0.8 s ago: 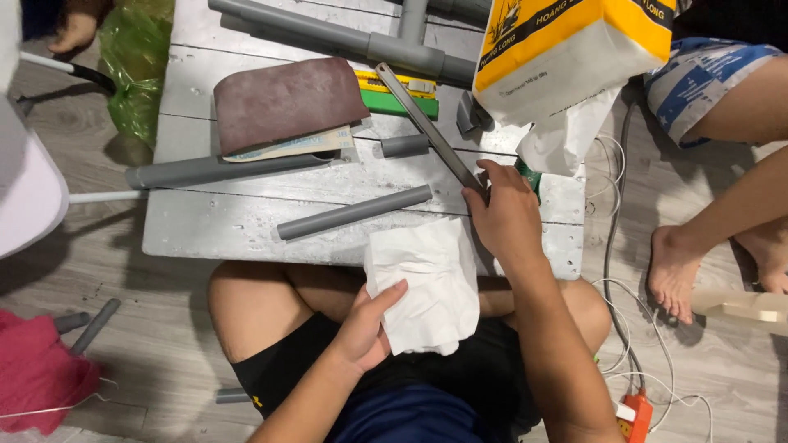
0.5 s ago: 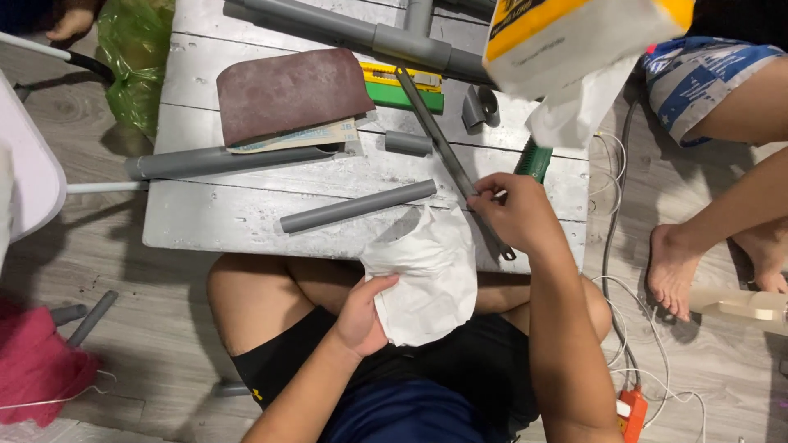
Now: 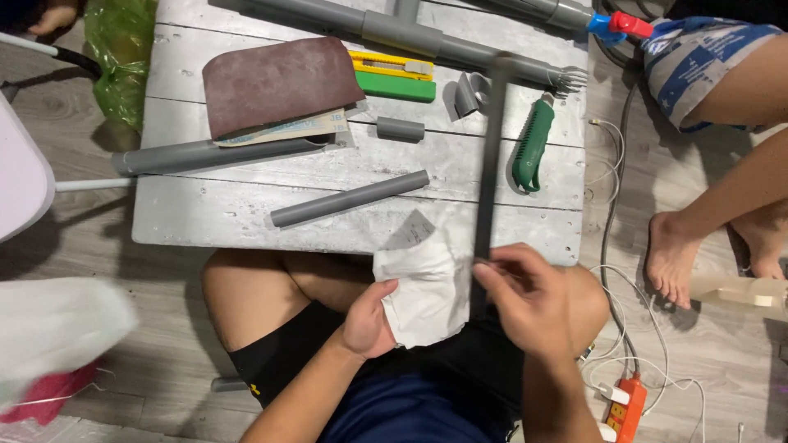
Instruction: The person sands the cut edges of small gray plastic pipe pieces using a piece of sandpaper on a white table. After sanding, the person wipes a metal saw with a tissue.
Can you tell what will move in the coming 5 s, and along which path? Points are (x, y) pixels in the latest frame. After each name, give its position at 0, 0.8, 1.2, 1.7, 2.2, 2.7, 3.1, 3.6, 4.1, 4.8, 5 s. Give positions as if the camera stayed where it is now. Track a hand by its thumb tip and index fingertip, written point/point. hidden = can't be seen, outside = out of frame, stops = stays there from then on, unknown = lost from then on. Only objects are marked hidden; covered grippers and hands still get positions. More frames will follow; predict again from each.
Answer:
dark metal saw blade: (489, 185) (431, 198) (436, 179) (421, 178) (452, 198) (485, 301) (490, 319) (469, 295) (498, 232) stops
white tissue: (425, 281) (458, 308) (458, 277) (437, 272) (452, 298) (485, 366) (452, 367) (457, 345) (478, 300) (483, 291) (482, 292)
left hand: (395, 272)/(428, 269) (452, 279)/(457, 261) (444, 263)/(453, 253) (471, 289)/(456, 234) (457, 281)/(466, 245) (478, 365)/(501, 363) (458, 378)/(474, 368) (456, 337)/(447, 355) (440, 309)/(447, 268) (420, 283)/(425, 253) (415, 278)/(420, 250)
right hand: (475, 271)/(485, 256) (466, 280)/(463, 259) (461, 293)/(464, 278) (444, 307)/(447, 287) (452, 324)/(446, 295) (482, 403)/(470, 376) (450, 412)/(428, 408) (452, 351)/(447, 351) (481, 291)/(474, 320) (472, 281)/(469, 297) (471, 281)/(472, 304)

